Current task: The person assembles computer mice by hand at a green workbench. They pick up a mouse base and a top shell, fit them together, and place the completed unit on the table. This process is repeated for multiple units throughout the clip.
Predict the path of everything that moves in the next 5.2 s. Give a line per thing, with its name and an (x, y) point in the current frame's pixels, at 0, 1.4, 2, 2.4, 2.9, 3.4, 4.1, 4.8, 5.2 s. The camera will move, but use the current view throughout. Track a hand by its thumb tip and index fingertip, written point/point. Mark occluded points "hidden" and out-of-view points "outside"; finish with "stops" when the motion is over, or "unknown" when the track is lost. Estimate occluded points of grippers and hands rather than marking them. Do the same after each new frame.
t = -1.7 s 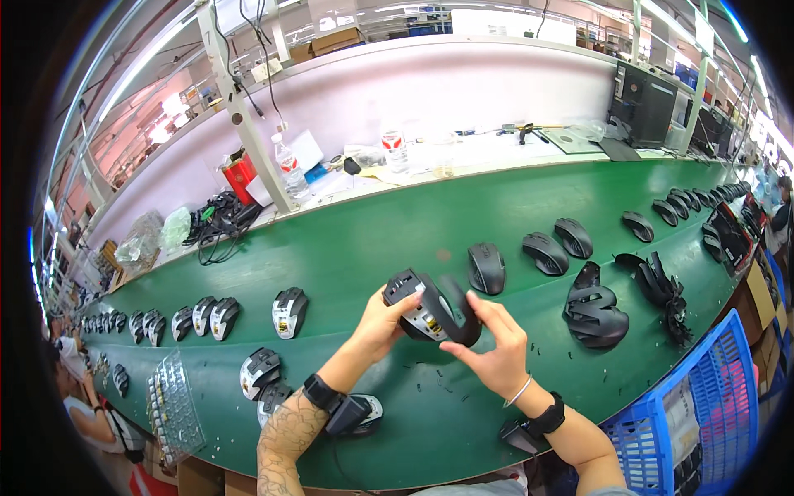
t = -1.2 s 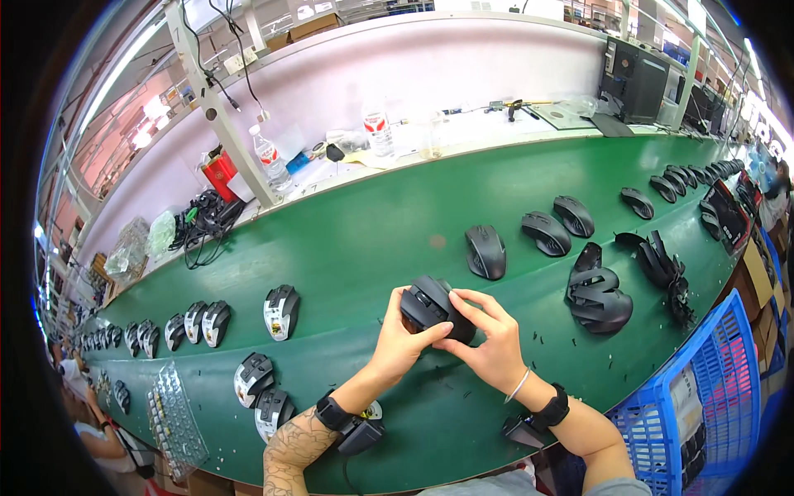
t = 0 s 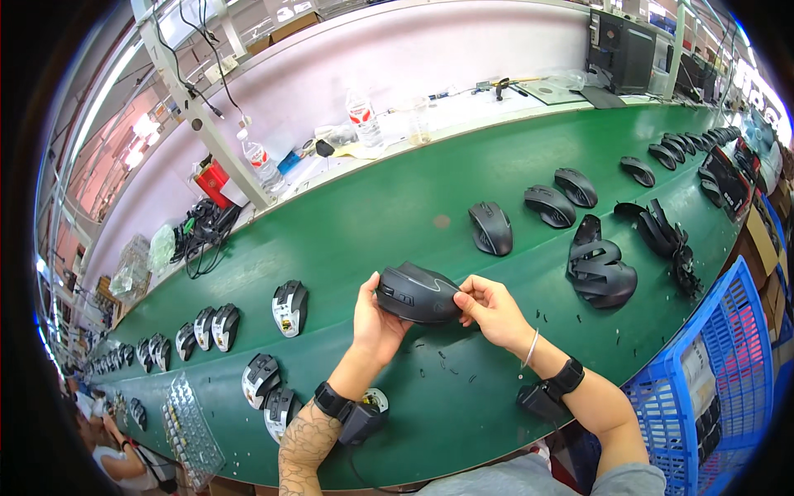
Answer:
black and silver mouse base: (418, 299) (407, 260) (457, 245) stops
black mouse top shell: (426, 293) (410, 255) (460, 247) stops
black and silver mouse base: (290, 308) (290, 308) (290, 308) (290, 308) (310, 297) (379, 280) (421, 303) (409, 298) (420, 302)
black mouse top shell: (595, 257) (591, 267) (524, 272) (450, 304) (443, 305) (459, 295) (444, 302) (422, 292) (428, 295)
left hand: (378, 275)/(404, 274) (402, 261)/(407, 275) (443, 255)/(452, 263) (430, 282)/(443, 291) (328, 302)/(292, 289) (364, 252)/(386, 253) (420, 291)/(424, 286) (417, 295)/(404, 272) (362, 275)/(405, 275)
right hand: (454, 292)/(456, 302) (603, 296)/(604, 262) (542, 290)/(539, 249) (472, 323)/(450, 274) (462, 323)/(436, 299) (466, 312)/(456, 270) (441, 322)/(457, 280) (460, 295)/(457, 308) (462, 287)/(450, 303)

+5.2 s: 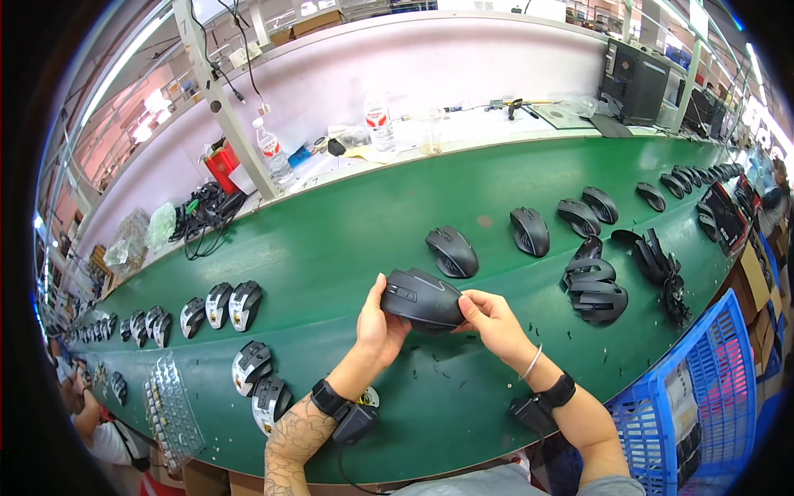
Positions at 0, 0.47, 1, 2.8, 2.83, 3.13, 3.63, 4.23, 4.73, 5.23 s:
black and silver mouse base: (422, 304) (440, 286) (407, 276) (437, 257) stops
black mouse top shell: (429, 299) (445, 280) (412, 273) (439, 260) stops
black and silver mouse base: (366, 399) (366, 399) (366, 399) (366, 399) (366, 399) (344, 402) (377, 370) (408, 358) (411, 340) (395, 350)
black mouse top shell: (589, 272) (589, 272) (582, 272) (433, 327) (434, 322) (448, 303) (409, 365) (416, 354) (413, 335) (402, 343)
left hand: (365, 274)/(407, 278) (429, 289)/(448, 313) (394, 277)/(400, 296) (407, 350)/(408, 338) (399, 369)/(395, 340) (334, 424)/(332, 380) (387, 393)/(374, 338) (415, 381)/(417, 339) (419, 376)/(376, 308) (376, 344)/(384, 334)
right hand: (462, 295)/(449, 309) (484, 281)/(464, 301) (592, 272)/(587, 253) (436, 349)/(435, 304) (437, 347)/(437, 304) (451, 327)/(453, 299) (425, 388)/(415, 339) (421, 380)/(407, 336) (443, 332)/(435, 327) (430, 340)/(427, 342)

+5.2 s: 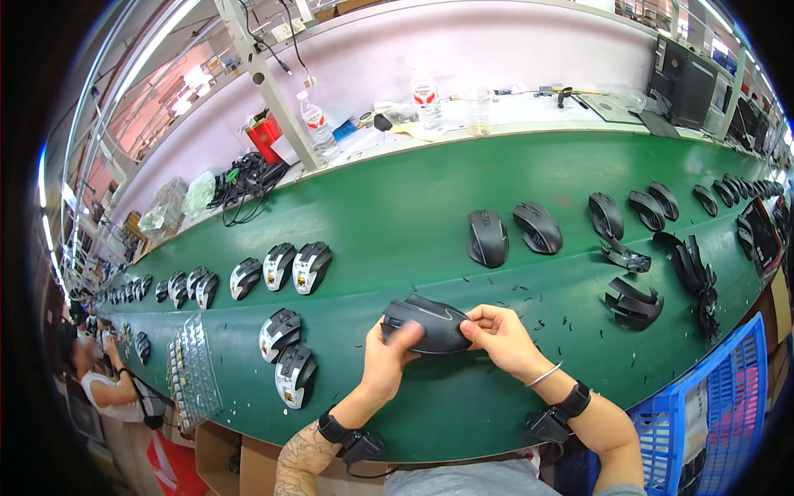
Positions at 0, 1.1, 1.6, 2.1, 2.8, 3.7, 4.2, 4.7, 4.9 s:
black and silver mouse base: (424, 330) (445, 253) (443, 246) (442, 254) stops
black mouse top shell: (433, 324) (450, 250) (445, 249) (443, 258) stops
black and silver mouse base: (294, 376) (294, 376) (294, 376) (294, 376) (294, 376) (350, 355) (398, 351) (391, 357) (387, 357)
black mouse top shell: (627, 257) (627, 257) (589, 234) (504, 297) (468, 312) (442, 331) (414, 354) (400, 353) (395, 352)
left hand: (406, 322)/(416, 313) (429, 259)/(434, 278) (432, 257)/(422, 253) (483, 282)/(482, 292) (427, 323)/(412, 309) (351, 349)/(348, 333) (357, 348)/(384, 327) (412, 365)/(383, 342) (395, 367)/(378, 341)
right hand: (461, 323)/(458, 325) (588, 261)/(595, 242) (589, 247)/(587, 235) (517, 281)/(509, 263) (467, 339)/(472, 277) (442, 362)/(456, 307) (420, 384)/(434, 336) (417, 383)/(419, 333) (432, 354)/(427, 358)

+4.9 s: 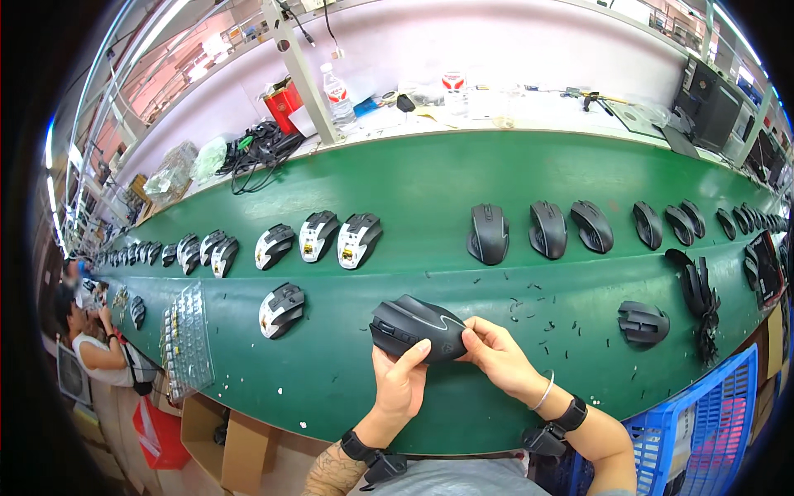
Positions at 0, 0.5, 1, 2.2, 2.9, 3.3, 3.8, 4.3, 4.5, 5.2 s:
black and silver mouse base: (417, 334) (417, 344) (439, 323) (441, 245) stops
black mouse top shell: (427, 329) (426, 339) (455, 317) (494, 242) stops
black and silver mouse base: (359, 239) (359, 239) (359, 239) (359, 239) (359, 239) (359, 239) (359, 239) (372, 241) (347, 240) (424, 253)
black mouse top shell: (644, 317) (644, 317) (644, 317) (642, 301) (485, 309) (476, 304) (474, 308) (477, 303) (477, 305) (486, 291)
left hand: (427, 344)/(409, 317) (358, 323)/(399, 318) (398, 336)/(439, 345) (461, 285)/(452, 286) (472, 281)/(477, 294) (373, 214)/(346, 200) (280, 242)/(273, 233) (397, 232)/(366, 215) (367, 234)/(337, 223) (441, 228)/(443, 229)
right hand: (462, 333)/(454, 337) (459, 336)/(448, 338) (483, 309)/(467, 332) (640, 323)/(648, 310) (486, 336)/(494, 274) (482, 331)/(476, 290) (487, 334)/(471, 301) (487, 330)/(476, 297) (487, 333)/(477, 298) (489, 323)/(493, 279)

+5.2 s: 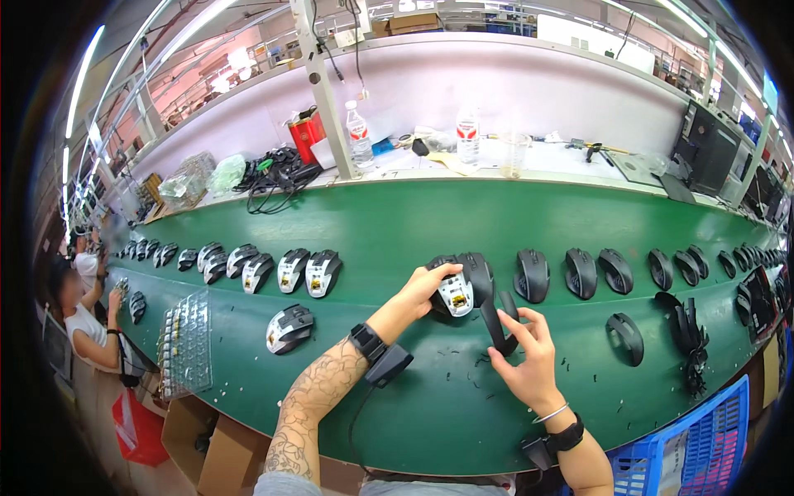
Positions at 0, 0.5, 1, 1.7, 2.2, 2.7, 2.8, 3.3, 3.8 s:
black and silver mouse base: (452, 286) (459, 337) (457, 342) (453, 348) (464, 339) (473, 326) (464, 306) (468, 272) (468, 272)
black mouse top shell: (500, 322) (471, 340) (467, 340) (461, 346) (469, 335) (477, 323) (468, 304) (469, 276) (469, 276)
black mouse top shell: (625, 339) (625, 339) (625, 339) (625, 339) (625, 339) (625, 339) (625, 339) (592, 309) (494, 336)
left hand: (461, 268)/(462, 270) (414, 328)/(442, 329) (443, 365)/(418, 332) (385, 326)/(420, 335) (433, 349)/(460, 374) (436, 338)/(448, 359) (427, 313)/(436, 335) (431, 281)/(420, 272) (480, 314)/(482, 334)
right hand: (500, 351)/(506, 313) (452, 383)/(470, 346) (450, 375)/(466, 338) (465, 361)/(461, 366) (489, 342)/(472, 359) (507, 333)/(512, 325) (557, 318)/(569, 300) (582, 327)/(598, 289) (490, 352)/(512, 308)

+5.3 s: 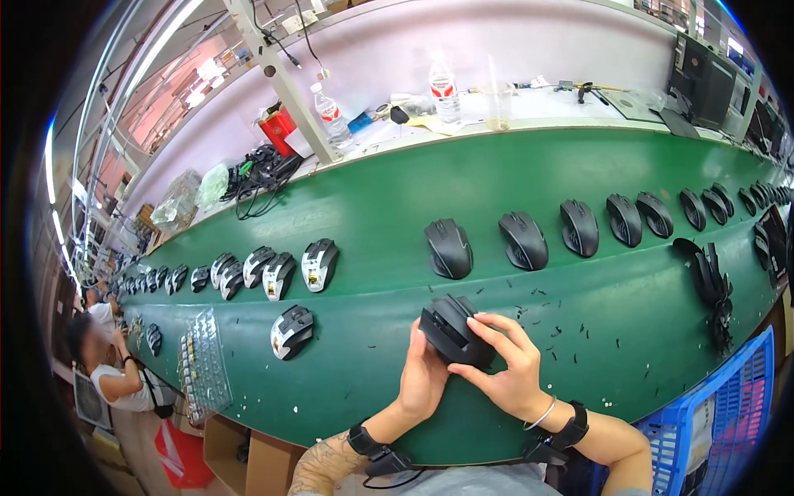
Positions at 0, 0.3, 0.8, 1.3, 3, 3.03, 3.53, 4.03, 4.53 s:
black and silver mouse base: (450, 332) (446, 339) (431, 332) (452, 328) (427, 251) stops
black mouse top shell: (464, 335) (458, 336) (440, 330) (458, 321) (428, 255) stops
black and silver mouse base: (319, 264) (319, 264) (319, 264) (319, 264) (319, 264) (319, 264) (319, 264) (362, 251) (403, 295)
black mouse top shell: hidden hidden hidden hidden (609, 245) (577, 258) (496, 316) (504, 300) (498, 304)
left hand: (418, 327)/(442, 310) (459, 348)/(426, 313) (420, 332)/(418, 311) (387, 313)/(443, 325) (457, 312)/(448, 290) (474, 313)/(467, 289) (481, 308)/(485, 315) (378, 252)/(337, 239) (413, 277)/(412, 271)
right hand: (456, 368)/(473, 320) (460, 363)/(467, 317) (472, 342)/(474, 351) (499, 313)/(477, 322) (621, 257)/(628, 229) (590, 270)/(594, 237) (491, 345)/(496, 292) (500, 328)/(505, 296) (491, 340)/(500, 294)

